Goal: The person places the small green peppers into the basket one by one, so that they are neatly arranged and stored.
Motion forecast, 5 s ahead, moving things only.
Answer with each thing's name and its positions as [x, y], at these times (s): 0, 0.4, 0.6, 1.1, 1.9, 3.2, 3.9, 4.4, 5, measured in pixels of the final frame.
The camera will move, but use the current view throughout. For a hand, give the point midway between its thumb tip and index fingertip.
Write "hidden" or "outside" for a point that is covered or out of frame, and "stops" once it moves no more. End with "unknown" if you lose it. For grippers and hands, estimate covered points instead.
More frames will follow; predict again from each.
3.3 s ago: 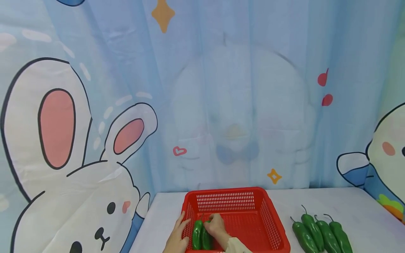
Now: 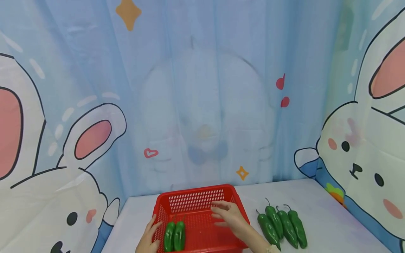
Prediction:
right hand: [223, 202] [231, 199] [235, 198] [247, 194] [262, 193] [298, 195] [308, 202] [307, 208] [306, 214]

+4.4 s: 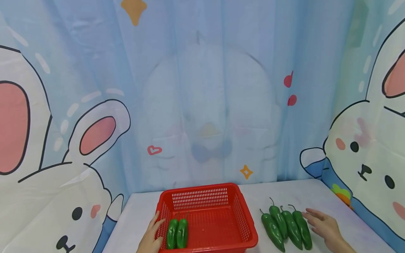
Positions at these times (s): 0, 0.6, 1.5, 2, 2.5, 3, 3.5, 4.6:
small green pepper: [302, 228] [302, 228] [304, 229] [304, 225] [304, 217] [299, 212] [287, 206] [259, 198]
right hand: [313, 209] [311, 215] [311, 218] [313, 215] [314, 209] [310, 203] [300, 197] [272, 189]

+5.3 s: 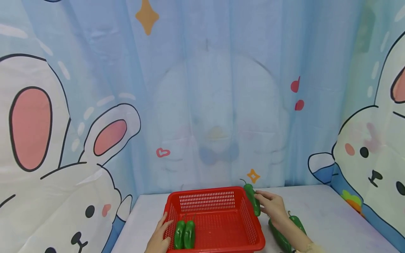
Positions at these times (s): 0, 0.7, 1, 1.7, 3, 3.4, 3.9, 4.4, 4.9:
small green pepper: [252, 199] [232, 204] [225, 205] [209, 214] [200, 228] [199, 230] stops
right hand: [265, 192] [244, 195] [238, 197] [223, 205] [211, 219] [210, 221] [210, 225] [210, 225] [211, 222]

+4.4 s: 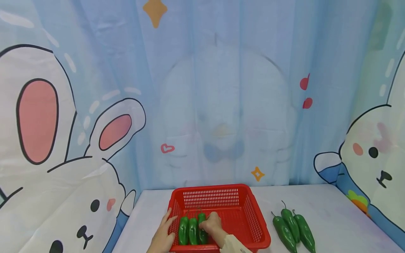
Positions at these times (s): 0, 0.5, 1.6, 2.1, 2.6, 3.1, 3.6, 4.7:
right hand: [214, 222] [215, 219] [217, 203] [225, 200] [238, 198] [254, 196] [266, 198] [307, 202]

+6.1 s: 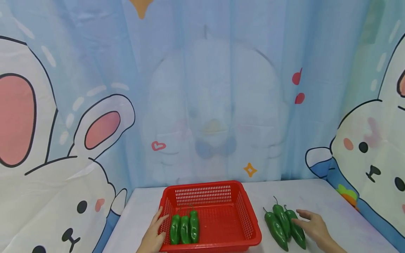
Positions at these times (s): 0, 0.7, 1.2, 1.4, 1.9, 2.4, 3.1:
small green pepper: [296, 228] [295, 229] [296, 226] [296, 220] [294, 212] [288, 210] [278, 209]
right hand: [302, 213] [300, 217] [303, 213] [304, 208] [303, 200] [298, 199] [287, 196]

